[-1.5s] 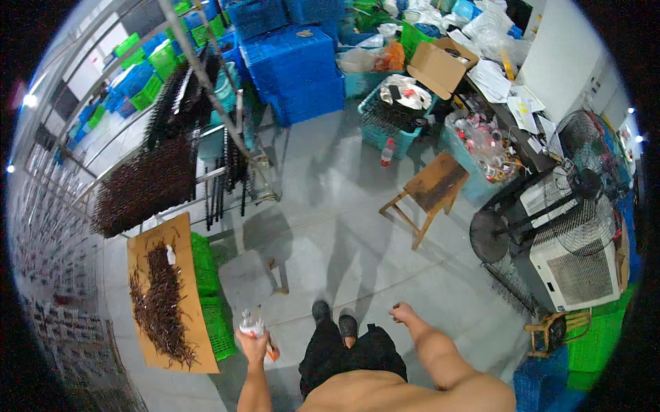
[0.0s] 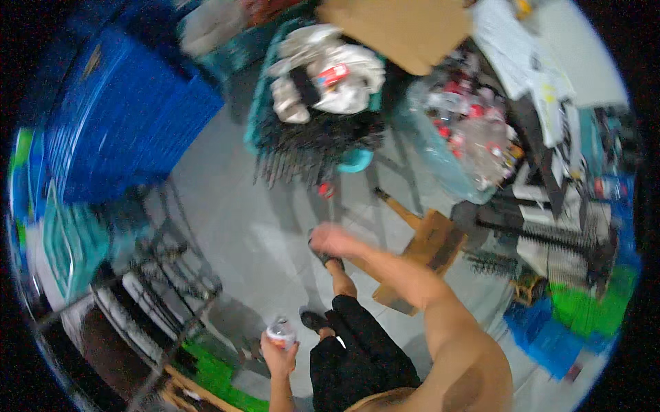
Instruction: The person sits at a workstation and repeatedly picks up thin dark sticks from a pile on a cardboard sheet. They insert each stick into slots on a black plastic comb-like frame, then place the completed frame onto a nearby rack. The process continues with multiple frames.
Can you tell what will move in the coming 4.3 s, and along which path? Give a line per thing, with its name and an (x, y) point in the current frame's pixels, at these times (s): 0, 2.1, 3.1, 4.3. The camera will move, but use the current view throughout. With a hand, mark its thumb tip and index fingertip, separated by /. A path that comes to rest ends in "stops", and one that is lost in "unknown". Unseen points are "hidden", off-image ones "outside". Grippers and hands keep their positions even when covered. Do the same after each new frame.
left hand: (298, 344)/(269, 330) (370, 367)/(376, 360) (352, 397)/(355, 390) outside
right hand: (313, 247)/(314, 239) (266, 292)/(268, 290) (271, 365)/(269, 364) (274, 409)/(272, 407)

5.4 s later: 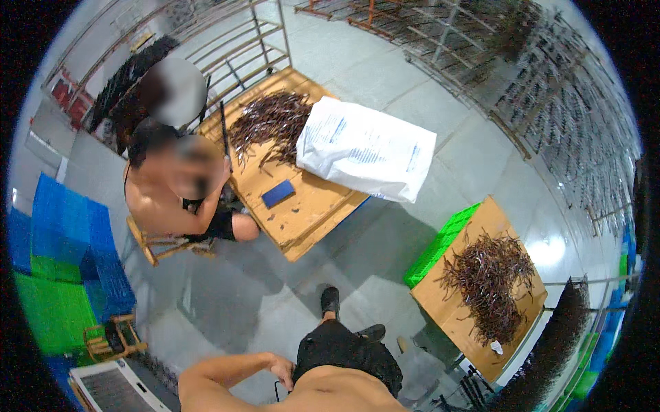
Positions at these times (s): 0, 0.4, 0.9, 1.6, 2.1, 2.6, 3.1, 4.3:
grey square stool: (421, 373) (421, 373) (421, 373) (421, 373) (421, 373) (411, 379) (405, 375) hidden
left hand: (292, 389)/(285, 383) (297, 380)/(298, 378) (323, 334)/(322, 336) (393, 308)/(387, 308) (426, 346)/(425, 345) (419, 362)/(419, 359) (413, 363)/(416, 357) (427, 381)/(429, 378)
right hand: (403, 352)/(402, 351) (405, 354)/(402, 352) (396, 397)/(388, 395) (432, 408)/(427, 411) (438, 365)/(436, 363) (420, 350)/(421, 348) (419, 357)/(420, 355) (432, 351)/(433, 348)

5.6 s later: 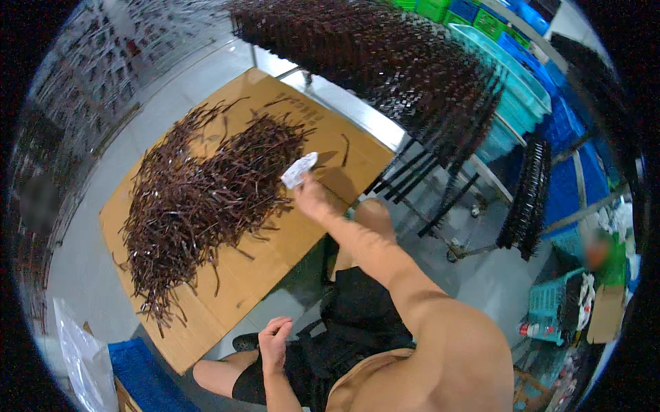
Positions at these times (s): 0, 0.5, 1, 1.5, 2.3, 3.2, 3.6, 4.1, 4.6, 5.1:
crumpled white paper: (299, 170) (298, 159) stops
black comb-like frame: hidden hidden hidden (523, 188) (526, 172) (359, 225) (238, 298) stops
left hand: (288, 326)/(290, 323) (279, 324)/(285, 325) (287, 309)/(298, 314) (294, 317)/(297, 314) (282, 332)/(297, 320) (258, 293)/(275, 269) (212, 328)/(222, 319) (199, 353)/(191, 348) (197, 338)/(194, 337) (198, 333)/(195, 333)
right hand: (291, 189)/(299, 178) (307, 160)/(314, 146) (423, 190)/(424, 194) (489, 201)/(496, 191) (512, 180)/(520, 176) (415, 282)/(408, 272) (304, 255)/(290, 255) (306, 262)/(292, 263) (264, 245)/(272, 237) (222, 250)/(222, 241)

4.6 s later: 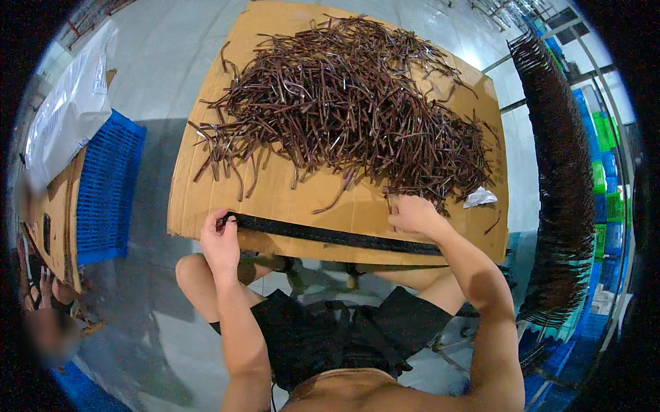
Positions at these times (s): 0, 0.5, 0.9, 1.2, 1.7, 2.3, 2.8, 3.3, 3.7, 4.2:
black comb-like frame: (335, 236) (334, 235) (337, 234) (340, 232) (348, 236) (330, 232) (311, 227) (356, 238) (338, 232) (342, 238)
thin brown stick: hidden hidden hidden hidden (321, 196) (309, 173) (253, 167) (223, 181) (215, 188) (188, 181)
thin brown stick: hidden hidden hidden hidden hidden hidden hidden (229, 169) (213, 181) (224, 181)
left hand: (231, 217)/(226, 211) (238, 215)/(232, 210) (232, 210)/(216, 199) (235, 212)/(215, 207) (235, 213)/(230, 207) (243, 201)/(237, 202) (241, 204)/(235, 204) (241, 207)/(237, 203) (242, 207)/(237, 204) (257, 210)/(249, 206)
right hand: (393, 219)/(399, 218) (358, 180)/(364, 171) (350, 183)/(362, 170) (356, 189)/(352, 180) (345, 188)/(343, 182) (337, 177)/(337, 170) (278, 180)/(283, 177) (243, 196)/(249, 193) (239, 203)/(247, 199) (250, 191)/(253, 186)

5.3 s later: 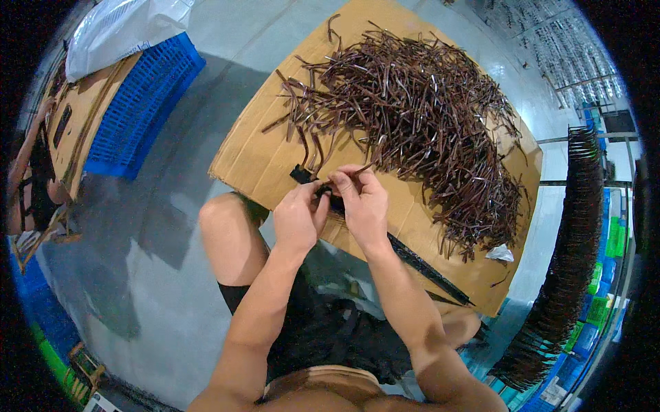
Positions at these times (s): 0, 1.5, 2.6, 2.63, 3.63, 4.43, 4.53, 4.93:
black comb-like frame: (394, 244) (369, 224) (339, 202) (340, 203) (361, 219) (405, 248) (366, 222) (363, 220)
thin brown stick: (353, 173) (268, 122) stops
thin brown stick: hidden (371, 161) (340, 163) (341, 163) (335, 161) (292, 135) stops
thin brown stick: hidden hidden (339, 154) (340, 154) (362, 176) (336, 179) (327, 165) (301, 147)
right hand: (338, 174)/(337, 172) (367, 153)/(384, 148) (326, 175)/(325, 173) (325, 175)/(325, 173) (347, 174)/(349, 174) (319, 192)/(328, 185) (347, 169)/(354, 162) (386, 143)/(388, 155)

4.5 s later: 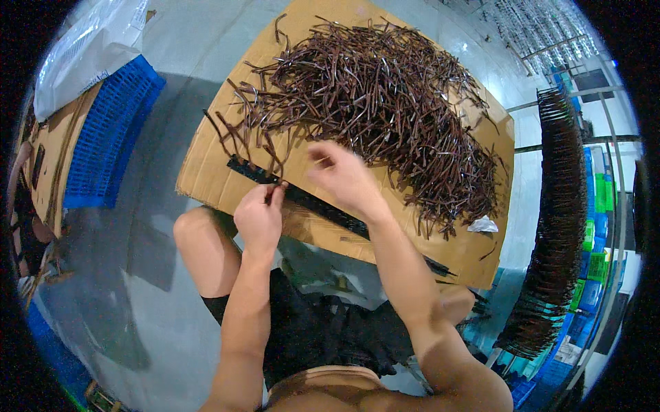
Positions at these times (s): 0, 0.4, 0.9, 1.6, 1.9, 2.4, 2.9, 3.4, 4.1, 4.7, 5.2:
black comb-like frame: (335, 215) (331, 214) (315, 206) (298, 197) (297, 198) (303, 199) (302, 201) (316, 208) (319, 209) (311, 207) (311, 207)
thin brown stick: (279, 164) (249, 151) stops
thin brown stick: hidden (340, 146) (317, 126) (286, 160) (287, 161) (272, 157) stops
thin brown stick: hidden hidden hidden (310, 166) (310, 165) (309, 170) (311, 160) (286, 162) stops
thin brown stick: hidden hidden hidden hidden hidden hidden hidden hidden (304, 161) (324, 163) (318, 173)
left hand: (277, 189)/(272, 188) (287, 191)/(282, 185) (271, 180)/(264, 175) (273, 181)/(270, 181) (273, 183)/(269, 181) (276, 185)/(271, 183) (284, 189)/(280, 188) (274, 190)/(270, 188) (294, 194)/(287, 189) stops
right hand: (304, 165)/(312, 157) (344, 134)/(349, 145) (334, 128)/(335, 124) (288, 164)/(290, 166) (288, 165)/(290, 166) (290, 176)/(289, 166) (291, 176)/(293, 169) (287, 177)/(286, 167) (296, 155)/(302, 172) (301, 181)/(305, 176) (300, 186)/(303, 180)

